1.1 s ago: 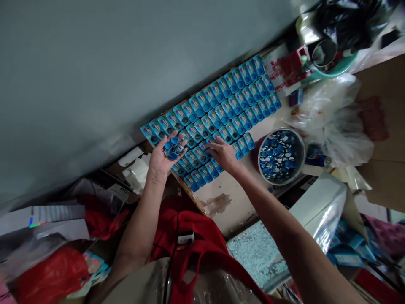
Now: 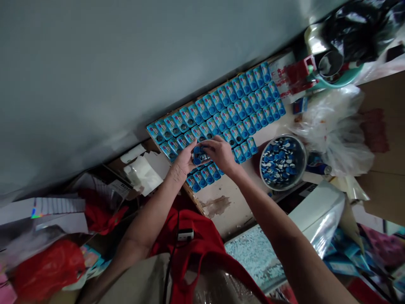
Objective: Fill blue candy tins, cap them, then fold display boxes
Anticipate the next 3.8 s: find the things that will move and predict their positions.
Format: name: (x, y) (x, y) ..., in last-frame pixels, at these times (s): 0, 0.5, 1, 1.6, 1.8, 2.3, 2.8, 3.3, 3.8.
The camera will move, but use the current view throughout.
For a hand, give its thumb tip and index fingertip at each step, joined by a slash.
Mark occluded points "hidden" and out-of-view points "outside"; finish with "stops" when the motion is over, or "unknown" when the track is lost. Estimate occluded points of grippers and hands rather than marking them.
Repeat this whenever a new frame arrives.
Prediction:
handful of blue caps: (200, 155) (198, 156) (200, 164) (191, 157) (192, 157) (203, 164) (211, 159) (214, 153) (218, 163)
left hand: (196, 139)/(205, 139) (192, 137)/(205, 138) (197, 146)/(207, 148) (186, 141)/(199, 141) (185, 139)/(198, 140) (207, 153)/(209, 149) (216, 151)/(218, 149) (217, 145)/(221, 142) (224, 159)/(225, 154)
right hand: (205, 148)/(201, 146) (213, 134)/(213, 131) (202, 157)/(198, 158) (206, 138)/(204, 137) (205, 137)/(205, 130) (206, 164)/(207, 160) (243, 141)/(243, 139) (240, 137)/(243, 132) (219, 164)/(225, 160)

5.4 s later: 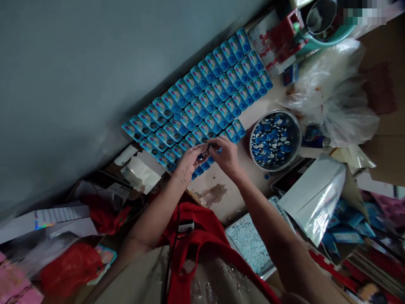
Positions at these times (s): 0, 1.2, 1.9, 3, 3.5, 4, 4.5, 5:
handful of blue caps: hidden (187, 159) (188, 164) (183, 165) (168, 169) (173, 165) (161, 167) hidden
right hand: (211, 148)/(205, 144) (211, 142)/(207, 140) (194, 158)/(190, 158) (185, 163)/(182, 161) (196, 153)/(197, 153) (181, 163)/(179, 161) (190, 155)/(190, 154) (165, 168)/(170, 165)

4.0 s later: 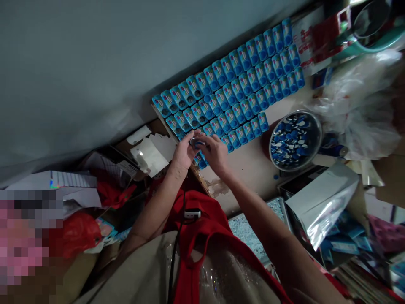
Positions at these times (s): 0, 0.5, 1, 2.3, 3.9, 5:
handful of blue caps: (195, 143) (183, 143) hidden hidden hidden hidden
left hand: (194, 131)/(199, 132) (176, 130)/(189, 132) (172, 132)/(196, 131) (184, 140)/(178, 143) (305, 127)/(295, 132) unknown
right hand: (202, 144)/(199, 141) (210, 139)/(210, 138) (189, 143)/(192, 142) (201, 127)/(196, 129) (291, 137)/(286, 131) (213, 138)/(212, 135)

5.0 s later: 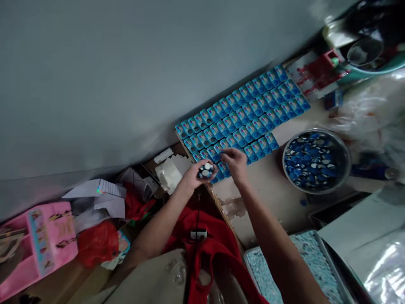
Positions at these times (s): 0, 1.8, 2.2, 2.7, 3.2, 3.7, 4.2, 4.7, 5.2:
handful of blue caps: hidden (200, 160) (189, 158) (185, 155) (193, 160) (189, 153) (191, 149) (192, 144) (196, 143)
right hand: (221, 154)/(220, 151) (207, 156)/(203, 153) (204, 148)/(204, 148) (201, 145)/(202, 142) (204, 153)/(203, 154) (211, 142)/(213, 139) (193, 152)/(193, 152) (215, 140)/(213, 140) (212, 137)/(214, 136)

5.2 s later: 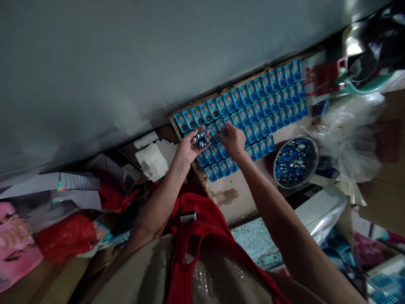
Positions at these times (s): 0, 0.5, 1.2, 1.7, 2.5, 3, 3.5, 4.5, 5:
handful of blue caps: (201, 140) (200, 137) (198, 136) (200, 140) (185, 130) (186, 130) (178, 130) (183, 139) (173, 138)
left hand: (197, 129)/(202, 127) (197, 128)/(202, 126) (194, 126)/(201, 124) (200, 131)/(205, 129) (180, 120)/(186, 119) (182, 123)/(187, 119) (173, 120)/(179, 117) (182, 130)/(187, 127) (167, 129)/(173, 126)
right hand: (216, 133)/(219, 132) (216, 131)/(212, 127) (215, 119)/(213, 118) (206, 147)/(206, 145) (211, 116)/(209, 113) (199, 125)/(198, 123) (202, 120)/(201, 120) (191, 146)/(186, 147) (195, 122)/(194, 119)

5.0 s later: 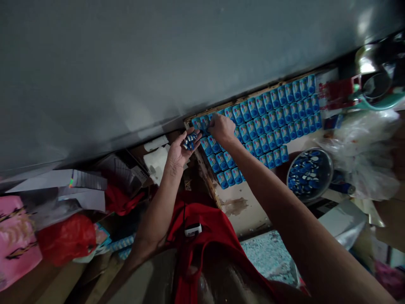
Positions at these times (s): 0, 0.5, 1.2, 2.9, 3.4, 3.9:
round metal bowl of blue caps: (309, 175) (309, 175) (309, 175) (309, 175) (309, 175) (341, 166)
handful of blue caps: (190, 141) (193, 145) (196, 143) (230, 158) hidden hidden
left hand: (186, 132)/(191, 130) (189, 137)/(195, 135) (190, 137)/(194, 132) (230, 149)/(236, 148) (306, 184)/(291, 173) (355, 170)/(339, 166)
right hand: (211, 128)/(211, 125) (196, 147)/(197, 149) (194, 154)/(196, 157) (242, 173)/(244, 173) (273, 224)/(270, 222) (258, 227)/(255, 224)

